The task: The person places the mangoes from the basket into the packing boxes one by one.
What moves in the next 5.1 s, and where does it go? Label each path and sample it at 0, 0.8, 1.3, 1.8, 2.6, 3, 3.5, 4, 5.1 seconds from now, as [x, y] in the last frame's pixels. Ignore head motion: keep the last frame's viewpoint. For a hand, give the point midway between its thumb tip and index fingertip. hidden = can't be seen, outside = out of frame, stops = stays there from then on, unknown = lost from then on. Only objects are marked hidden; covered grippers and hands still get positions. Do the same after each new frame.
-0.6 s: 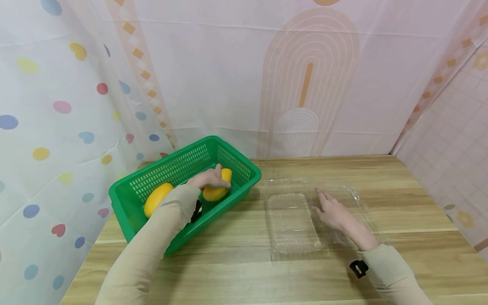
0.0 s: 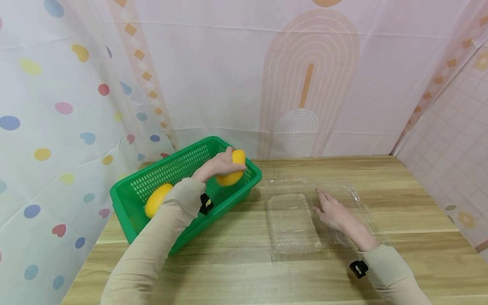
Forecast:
yellow mango: [232, 169] [271, 177] [284, 185] [291, 194] [296, 203] [301, 207] stops
left hand: [229, 160] [266, 167] [276, 175] [282, 182] [291, 190] [291, 191] [287, 191] [286, 192] [249, 171]

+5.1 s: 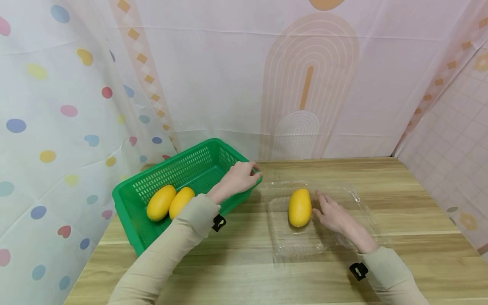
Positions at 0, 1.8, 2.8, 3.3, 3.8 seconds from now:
yellow mango: [181, 202] [181, 202] [186, 208] [188, 199] [195, 192]

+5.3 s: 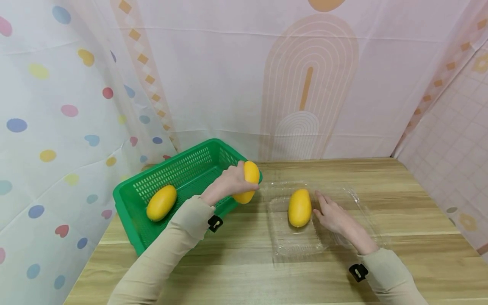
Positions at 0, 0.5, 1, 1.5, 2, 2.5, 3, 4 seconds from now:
yellow mango: [247, 182] [258, 183] [272, 191] [281, 196] [284, 200] [282, 205] [281, 211] [281, 211]
left hand: [240, 177] [250, 177] [264, 185] [271, 186] [275, 191] [275, 191] [271, 191] [239, 169]

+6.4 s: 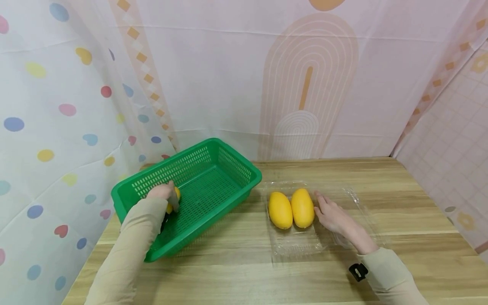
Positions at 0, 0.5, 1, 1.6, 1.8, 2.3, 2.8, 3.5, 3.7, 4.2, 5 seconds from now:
yellow mango: [169, 201] [178, 199] [188, 193] [201, 184] [209, 183] [233, 179] [263, 194] [297, 224] [298, 228] [300, 233] [299, 238]
left hand: [164, 194] [174, 190] [185, 184] [198, 173] [205, 173] [229, 175] [258, 192] [289, 225] [292, 229] [295, 232] [270, 212]

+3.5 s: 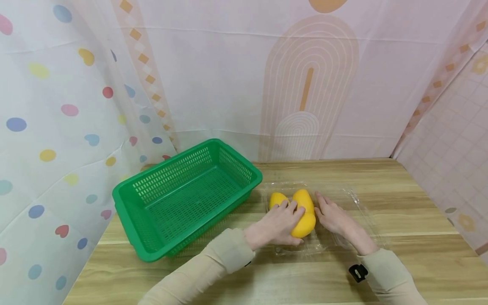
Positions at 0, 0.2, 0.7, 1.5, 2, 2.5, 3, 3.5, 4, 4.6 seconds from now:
yellow mango: [297, 225] [299, 229] [301, 233] [300, 238] stops
clear plastic clamshell box: [319, 221] [319, 221] [319, 221] [319, 221] [319, 221] [319, 221] [319, 220] [320, 220] [321, 215] [310, 215]
left hand: [290, 225] [293, 229] [296, 233] [271, 213] [258, 207] [258, 208] stops

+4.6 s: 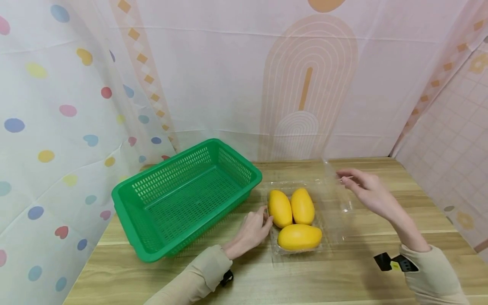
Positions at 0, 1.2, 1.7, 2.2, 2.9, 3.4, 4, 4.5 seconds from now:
clear plastic clamshell box: [310, 214] [299, 218] stops
left hand: [258, 211] [263, 230] [266, 250] [267, 254] [265, 254] [260, 230] [256, 190] [256, 186]
right hand: [328, 176] [303, 196] stops

